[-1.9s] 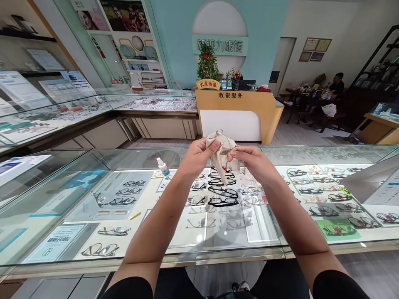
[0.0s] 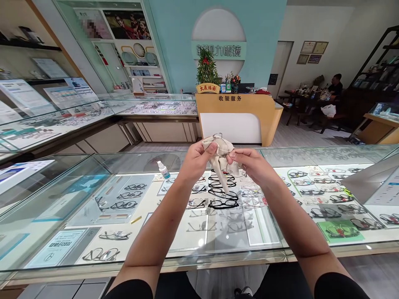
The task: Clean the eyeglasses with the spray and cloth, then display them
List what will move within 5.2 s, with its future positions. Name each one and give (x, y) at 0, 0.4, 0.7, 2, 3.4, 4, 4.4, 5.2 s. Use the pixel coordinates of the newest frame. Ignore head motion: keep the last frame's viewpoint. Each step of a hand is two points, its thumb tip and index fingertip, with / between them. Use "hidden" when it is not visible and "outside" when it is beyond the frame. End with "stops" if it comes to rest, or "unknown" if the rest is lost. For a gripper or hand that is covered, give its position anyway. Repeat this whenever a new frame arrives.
thin metal-frame eyeglasses: (224, 149) (224, 149) (220, 150) (225, 151) (227, 137) (228, 134) stops
beige cleaning cloth: (219, 152) (218, 152) (214, 155) (206, 157) stops
left hand: (220, 144)/(220, 153) (231, 153)/(224, 149) (224, 143)/(217, 152) (231, 166)/(222, 137) (221, 147)/(204, 134) stops
right hand: (227, 153)/(230, 166) (227, 154)/(229, 165) (221, 159)/(224, 170) (238, 153)/(241, 165) (238, 149)/(248, 133) (239, 148)/(250, 131) (241, 147)/(249, 128) (241, 147)/(251, 126)

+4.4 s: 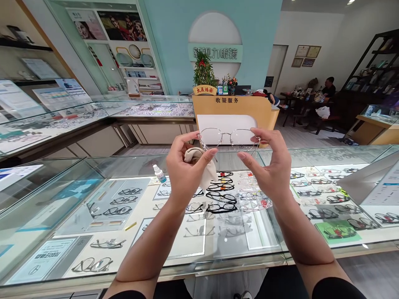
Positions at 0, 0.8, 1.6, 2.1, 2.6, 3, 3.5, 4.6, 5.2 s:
thin metal-frame eyeglasses: (226, 137) (227, 137) (224, 137) (224, 137) (221, 136) (219, 138) stops
beige cleaning cloth: (201, 163) (202, 163) (195, 160) (193, 160) (199, 158) (196, 161) (199, 157) stops
left hand: (219, 149)/(200, 136) (219, 148)/(202, 136) (217, 150)/(197, 136) (216, 149)/(194, 133) (217, 147)/(195, 129) (214, 149)/(188, 133) (215, 144)/(195, 133) (215, 149)/(189, 135) (214, 147)/(191, 131)
right hand: (239, 151)/(247, 132) (239, 151)/(249, 130) (238, 150)/(244, 131) (239, 149)/(245, 128) (235, 150)/(244, 131) (232, 147)/(237, 129) (232, 147)/(238, 132) (247, 141)/(242, 130) (246, 142)/(236, 135)

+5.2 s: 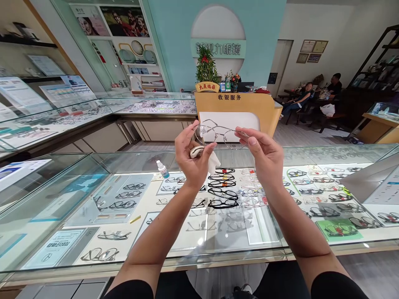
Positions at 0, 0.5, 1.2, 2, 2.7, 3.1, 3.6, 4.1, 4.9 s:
thin metal-frame eyeglasses: (220, 135) (222, 134) (230, 141) (236, 139) hidden (202, 173) (196, 176) (183, 180) (183, 180)
thin wire-rim eyeglasses: hidden hidden hidden hidden hidden hidden hidden (194, 169) (202, 158)
beige cleaning cloth: (202, 154) (202, 154) (209, 155) (212, 164) (203, 171) (157, 167) hidden hidden hidden
left hand: (216, 143)/(194, 127) (218, 143)/(195, 123) (231, 152)/(218, 130) (229, 150)/(220, 140) (221, 148)/(218, 150) (196, 166)/(197, 166) (193, 173)/(195, 169) (192, 172)/(192, 170) (200, 161)/(199, 159)
right hand: (248, 138)/(238, 131) (250, 138)/(239, 132) (237, 145)/(233, 146) (238, 143)/(236, 146) (222, 159)/(217, 156) (234, 164)/(258, 176) (238, 168)/(252, 179) stops

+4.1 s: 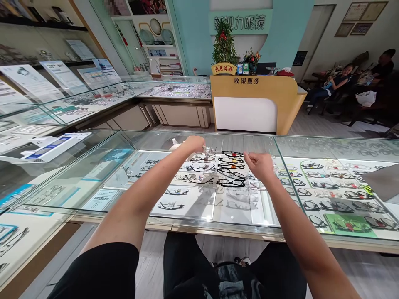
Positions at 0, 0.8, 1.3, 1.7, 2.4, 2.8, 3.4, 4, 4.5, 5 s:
thin wire-rim eyeglasses: (204, 149) (213, 139) (237, 149) (234, 151) (233, 151) (235, 151) (237, 151) (233, 150) (225, 150) (232, 150)
beige cleaning cloth: hidden hidden (225, 172) (221, 170) (220, 171) (221, 170) (225, 171) (219, 170) (215, 167) (216, 172)
left hand: (203, 153)/(203, 151) (210, 142)/(210, 141) (239, 156)/(233, 156) (235, 159)/(231, 159) (235, 159)/(232, 159) (233, 157)/(232, 159) (237, 161)/(235, 163) (233, 157)/(230, 159) (225, 151)/(223, 154) (233, 158)/(230, 159)
right hand: (244, 152)/(257, 164) (245, 152)/(258, 163) (239, 153)/(239, 156) (234, 157)/(236, 160) (236, 155)/(238, 160) (251, 146)/(252, 150) (240, 154)/(249, 150) (251, 161)/(248, 155) (248, 163)/(241, 159) (228, 164)/(229, 157)

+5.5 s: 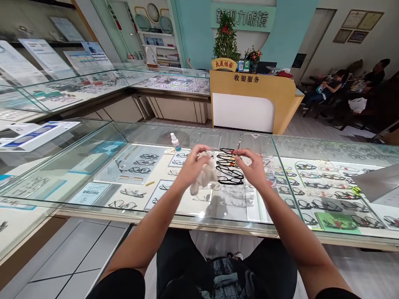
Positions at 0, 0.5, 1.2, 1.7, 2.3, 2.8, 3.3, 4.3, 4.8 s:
beige cleaning cloth: (204, 174) (149, 171) (145, 172) (145, 172) (145, 172) (145, 172) (145, 172) (145, 172) (150, 174)
small spray bottle: (176, 142) (176, 142) (179, 137) (213, 148) (216, 153) (224, 159) (191, 137) (173, 141) (173, 141)
left hand: (208, 156)/(208, 151) (159, 160)/(152, 155) (188, 136)/(183, 136) (201, 127)/(215, 153) (223, 146)/(220, 157) (232, 156)/(225, 163) (197, 139)/(194, 138) (169, 142)/(155, 131) (156, 165)/(152, 164)
right hand: (235, 157)/(233, 154) (237, 154)/(235, 155) (240, 150)/(239, 152) (238, 153)/(234, 157) (230, 159)/(226, 164) (241, 149)/(235, 153) stops

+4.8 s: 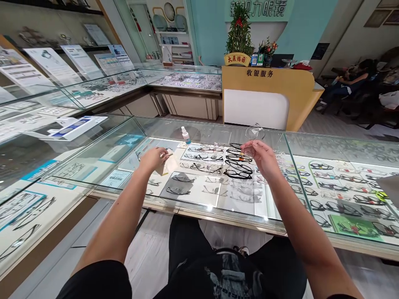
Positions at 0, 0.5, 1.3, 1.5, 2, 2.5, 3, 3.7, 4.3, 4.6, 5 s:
thin wire-rim eyeglasses: (252, 141) (252, 141) (257, 137) (263, 133) (262, 129) (243, 113) (244, 110) (244, 112) (244, 112) (245, 111) (244, 114)
beige cleaning cloth: (165, 163) (178, 159) (239, 144) (252, 134) (255, 123) (232, 105) (237, 102) (248, 105) (251, 95) (251, 99) (249, 101)
right hand: (252, 142)/(247, 146) (251, 143)/(247, 147) (261, 141)/(255, 146) (268, 139)/(260, 144) (260, 136)/(253, 141) (236, 120)/(236, 129) (239, 120)/(240, 130) (246, 120)/(242, 124) (247, 116)/(242, 125) (250, 115)/(245, 124) (243, 120)/(241, 128)

